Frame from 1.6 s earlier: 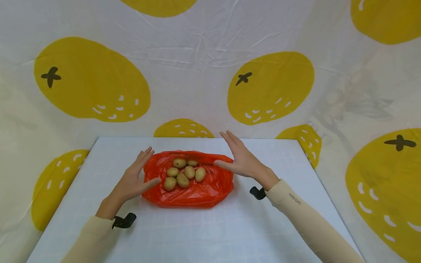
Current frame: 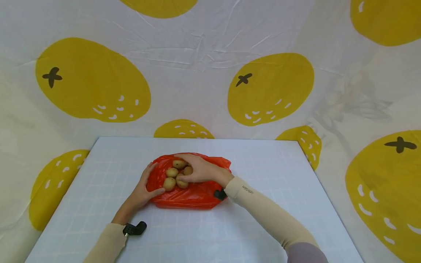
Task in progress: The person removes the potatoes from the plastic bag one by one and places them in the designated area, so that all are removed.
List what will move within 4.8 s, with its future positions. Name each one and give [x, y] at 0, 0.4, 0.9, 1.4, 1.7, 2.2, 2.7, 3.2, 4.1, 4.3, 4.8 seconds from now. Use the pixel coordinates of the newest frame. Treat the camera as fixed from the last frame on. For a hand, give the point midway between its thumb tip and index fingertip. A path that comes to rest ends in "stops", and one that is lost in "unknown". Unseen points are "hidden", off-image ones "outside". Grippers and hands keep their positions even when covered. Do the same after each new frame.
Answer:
potato with a dark spot: [179, 164] [179, 164] [179, 164] [179, 162] [179, 161] [178, 162] [179, 161] [175, 159] [181, 161] [187, 160] [207, 156]
right hand: [174, 168] [175, 168] [177, 169] [176, 164] [176, 163] [174, 163] [175, 161] [173, 159] [178, 163] [184, 161] [206, 158]

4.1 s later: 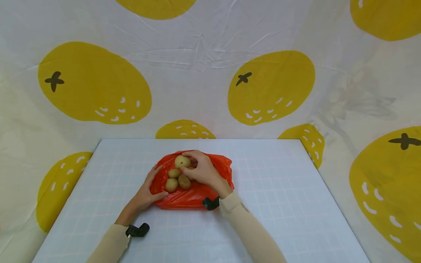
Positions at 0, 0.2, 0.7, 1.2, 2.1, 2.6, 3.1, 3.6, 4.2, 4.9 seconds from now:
potato with a dark spot: [182, 161] [188, 160] [209, 156] [221, 159] [241, 163] [245, 164] stops
right hand: [179, 163] [186, 162] [207, 158] [221, 161] [240, 164] [243, 166] stops

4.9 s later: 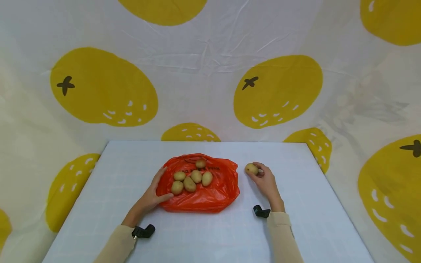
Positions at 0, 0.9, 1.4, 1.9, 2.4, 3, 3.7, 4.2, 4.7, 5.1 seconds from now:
right hand: [250, 169] [251, 169] [253, 167] [252, 161] [241, 151] [207, 156] [197, 166] [202, 172] [205, 175] [204, 177]

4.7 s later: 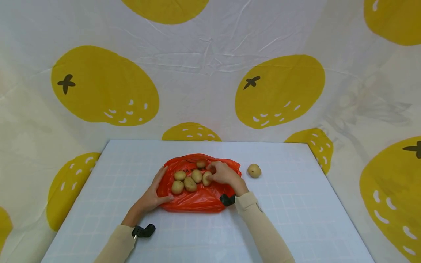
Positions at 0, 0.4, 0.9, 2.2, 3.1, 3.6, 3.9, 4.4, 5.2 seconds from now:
smooth oval potato: [207, 178] [208, 177] [208, 177] [208, 176] [207, 172] [215, 170] [220, 168] [228, 167] [243, 165]
right hand: [205, 175] [205, 176] [205, 178] [205, 178] [205, 174] [212, 172] [218, 170] [227, 168] [243, 167]

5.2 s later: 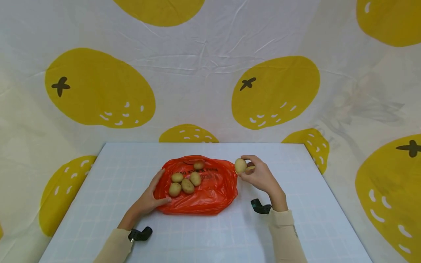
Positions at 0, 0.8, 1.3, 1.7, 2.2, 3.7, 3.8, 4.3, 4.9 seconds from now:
smooth oval potato: [240, 166] [251, 168] [256, 169] [259, 171] stops
right hand: [240, 168] [251, 170] [257, 170] [262, 172] stops

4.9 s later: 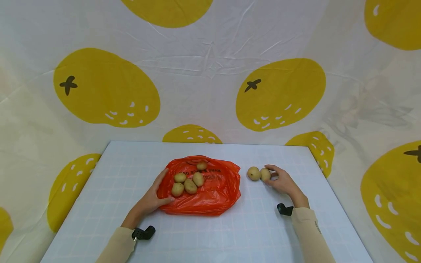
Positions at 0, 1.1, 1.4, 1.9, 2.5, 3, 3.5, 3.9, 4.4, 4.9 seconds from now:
right hand: [265, 175] [255, 159] [243, 156] [224, 156] [207, 161] [194, 166] [192, 174] [193, 178] [194, 180] [195, 181]

